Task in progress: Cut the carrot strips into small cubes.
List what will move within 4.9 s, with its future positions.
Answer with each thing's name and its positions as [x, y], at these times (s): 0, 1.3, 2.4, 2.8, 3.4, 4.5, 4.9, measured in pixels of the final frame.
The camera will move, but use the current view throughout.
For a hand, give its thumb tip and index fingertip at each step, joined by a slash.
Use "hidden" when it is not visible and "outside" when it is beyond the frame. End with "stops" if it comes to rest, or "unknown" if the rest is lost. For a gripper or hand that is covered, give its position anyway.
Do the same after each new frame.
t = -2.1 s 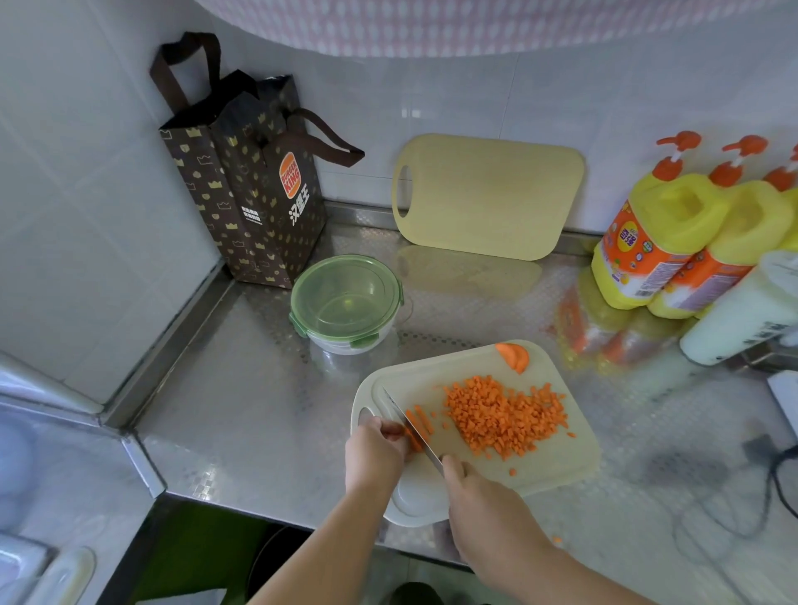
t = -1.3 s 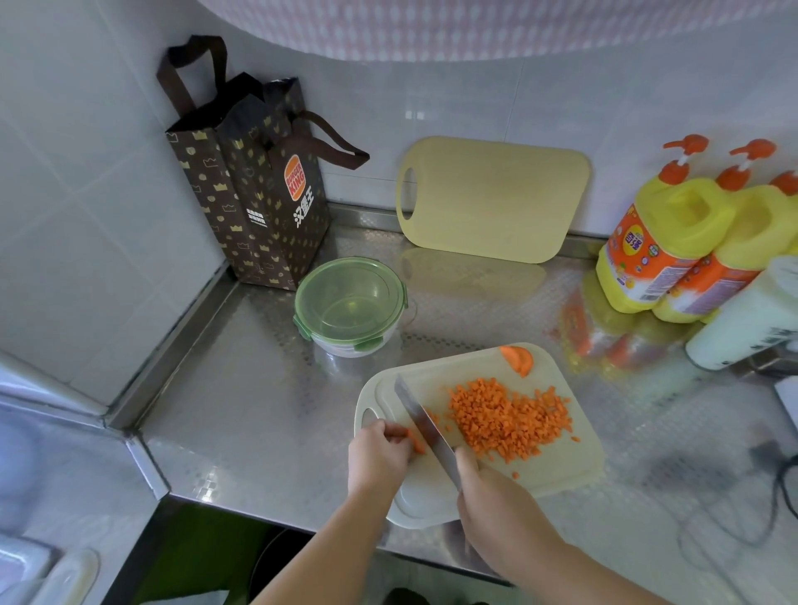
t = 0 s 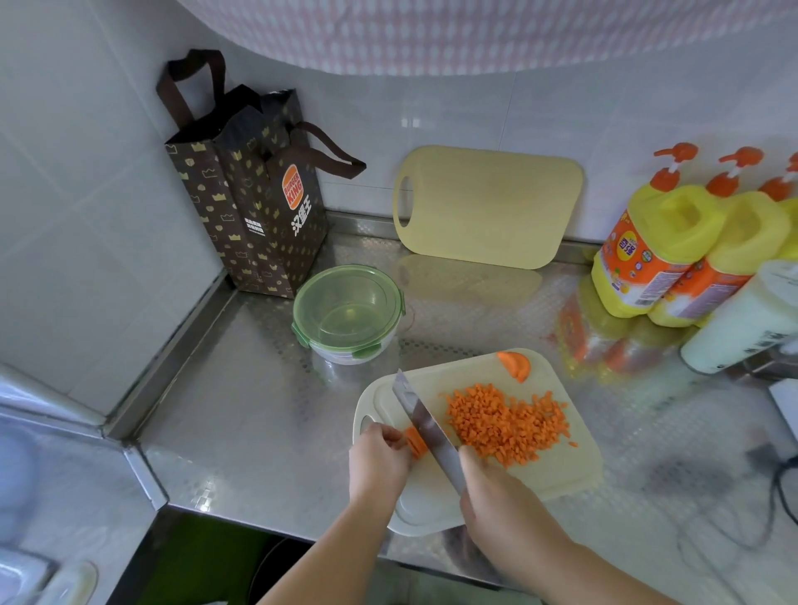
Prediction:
steel kitchen cleaver: [433, 434] [477, 420] [455, 455] [455, 455] [461, 448] stops
bunch of carrot strips: [415, 440] [424, 453] [425, 460] [425, 461] [427, 447] stops
left hand: [405, 441]/[400, 434] [423, 456]/[416, 427] [429, 469]/[411, 436] [434, 461]/[410, 436] [434, 450]/[420, 431] [424, 451]/[424, 427] [427, 442]/[421, 418]
right hand: [470, 476]/[453, 446] [509, 448]/[497, 437] [488, 485]/[470, 476] [489, 486]/[468, 474] [493, 481]/[484, 485] [487, 479]/[478, 473] [484, 482]/[473, 468]

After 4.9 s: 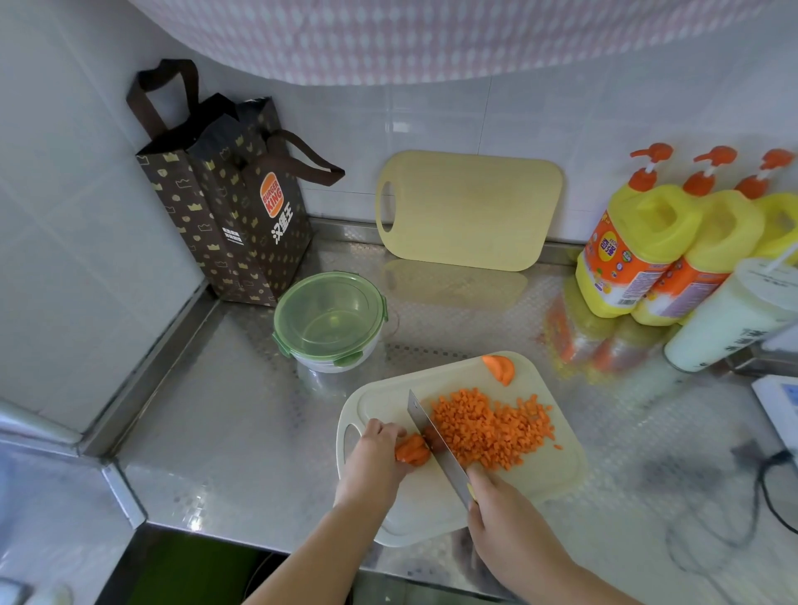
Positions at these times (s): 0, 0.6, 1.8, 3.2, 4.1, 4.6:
steel kitchen cleaver: [444, 454] [445, 454] [436, 457] [430, 461] [431, 461] [424, 462]
left hand: [411, 449]/[406, 425] [421, 452]/[404, 434] [425, 449]/[417, 444] [420, 450]/[410, 446] [411, 456]/[403, 443] [414, 452]/[407, 448]
right hand: [467, 489]/[456, 475] [468, 490]/[456, 476] [474, 519]/[456, 477] [472, 516]/[455, 478] [471, 507]/[455, 470] [466, 514]/[447, 471]

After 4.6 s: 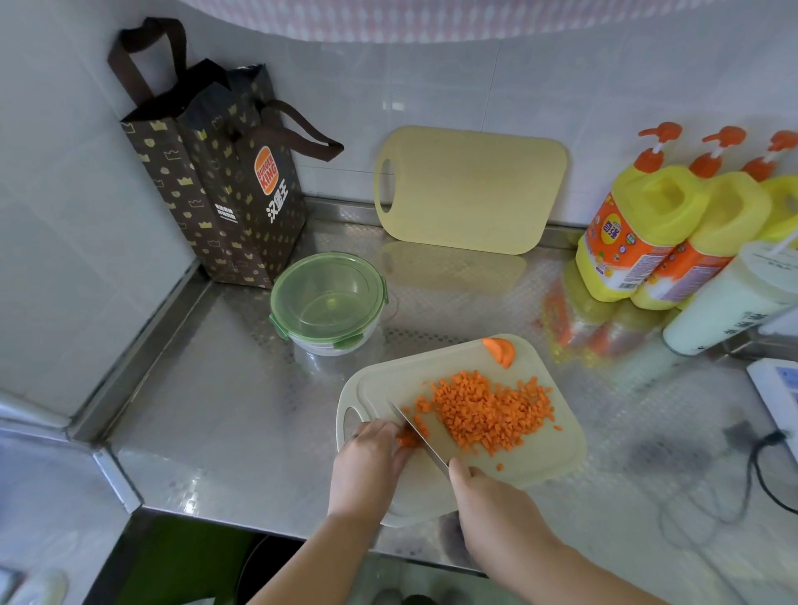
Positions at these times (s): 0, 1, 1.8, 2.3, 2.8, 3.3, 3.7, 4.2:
steel kitchen cleaver: [426, 445] [422, 446] [421, 442] [415, 444] [434, 440] [428, 457] [472, 420] [530, 391]
left hand: [416, 435]/[408, 432] [406, 436]/[403, 433] [402, 439]/[394, 428] [403, 436]/[395, 435] [410, 431]/[403, 432] [370, 427]/[374, 420] [386, 414]/[397, 406] [456, 436]/[475, 411]
right hand: [470, 496]/[450, 454] [464, 495]/[446, 453] [459, 486]/[443, 450] [451, 492]/[437, 455] [466, 488]/[458, 453] [461, 481]/[462, 482] [503, 448]/[518, 458] [561, 417]/[547, 418]

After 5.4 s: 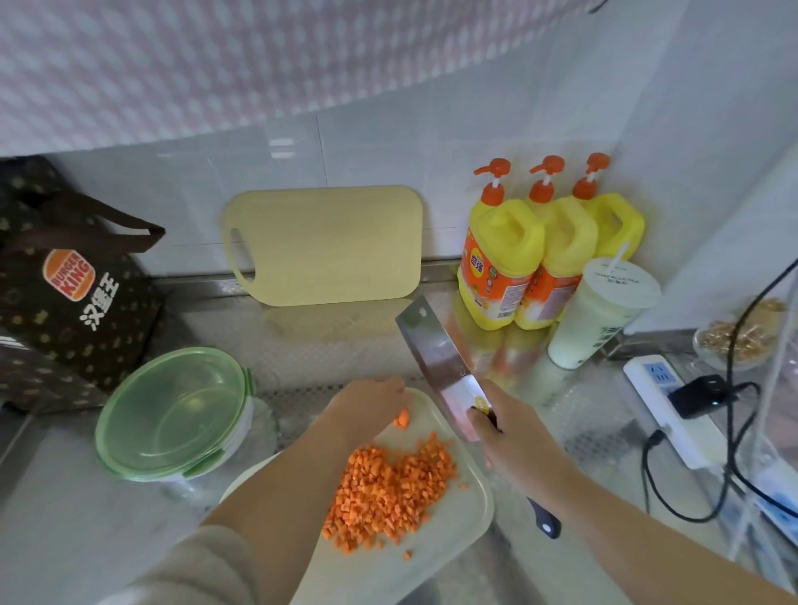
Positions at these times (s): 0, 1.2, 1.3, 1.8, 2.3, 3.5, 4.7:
steel kitchen cleaver: [449, 372] [321, 503] [305, 534] [347, 516] [335, 527] [315, 534] [316, 519]
half-moon carrot slice: [401, 418] [246, 515] [236, 543] [305, 564] [309, 546] [302, 540] [307, 532]
left hand: [384, 409]/[399, 402] [256, 501]/[247, 509] [248, 519]/[238, 532] [306, 541]/[298, 545] [325, 563]/[309, 538] [301, 526]/[295, 536] [305, 525]/[293, 528]
right hand: [473, 407]/[465, 405] [359, 521]/[354, 529] [342, 549]/[338, 562] [383, 535]/[374, 554] [367, 562]/[360, 567] [345, 570]/[334, 565] [363, 559]/[337, 526]

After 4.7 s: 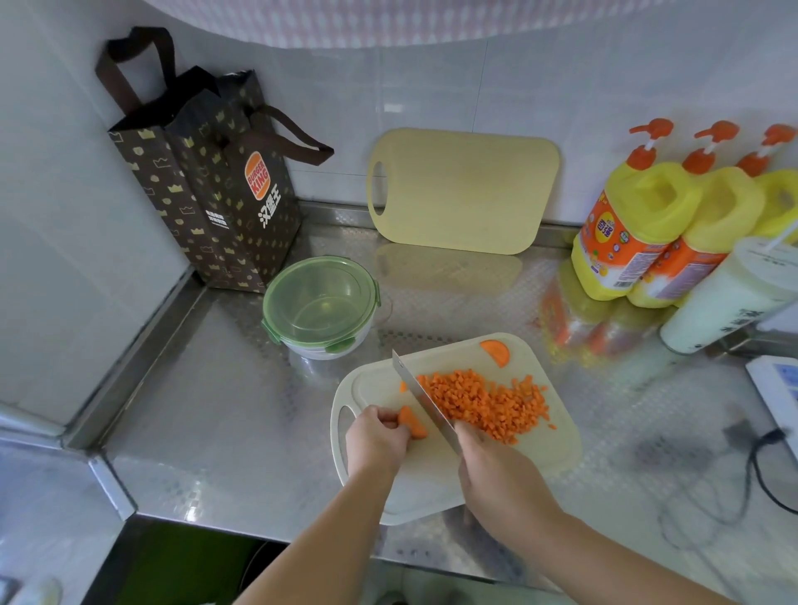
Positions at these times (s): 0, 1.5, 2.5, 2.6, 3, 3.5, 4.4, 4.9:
steel kitchen cleaver: [429, 407] [469, 416] [421, 419] [422, 415] [415, 424] [407, 421] stops
left hand: [408, 417]/[399, 417] [442, 359]/[471, 357] [399, 418]/[391, 425] [401, 419]/[393, 425] [401, 419]/[391, 422] [397, 420]/[389, 422] stops
right hand: [466, 446]/[445, 417] [551, 504]/[513, 447] [450, 450]/[435, 441] [452, 449]/[433, 431] [455, 460]/[433, 438] [458, 467]/[431, 429] [451, 459]/[430, 427] [454, 468]/[430, 446]

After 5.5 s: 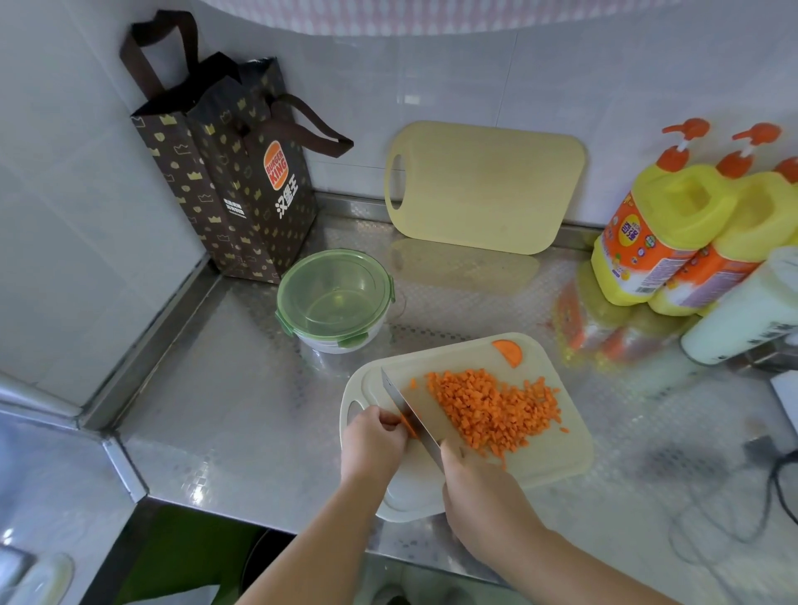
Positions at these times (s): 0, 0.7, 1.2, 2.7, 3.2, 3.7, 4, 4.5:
steel kitchen cleaver: [416, 425] [417, 420] [466, 390] [442, 423] [436, 422] [429, 425] [443, 417] [428, 433]
left hand: [401, 424]/[402, 422] [399, 420]/[400, 419] [403, 418]/[420, 388] [414, 428]/[409, 413] [419, 418]/[408, 417] [420, 418]/[408, 418] [420, 421]/[410, 415] [420, 422]/[408, 424]
right hand: [460, 470]/[439, 444] [454, 459]/[438, 441] [491, 429]/[503, 446] [465, 458]/[462, 459] [476, 463]/[457, 427] [483, 475]/[455, 425] [473, 459]/[462, 441] [479, 477]/[453, 427]

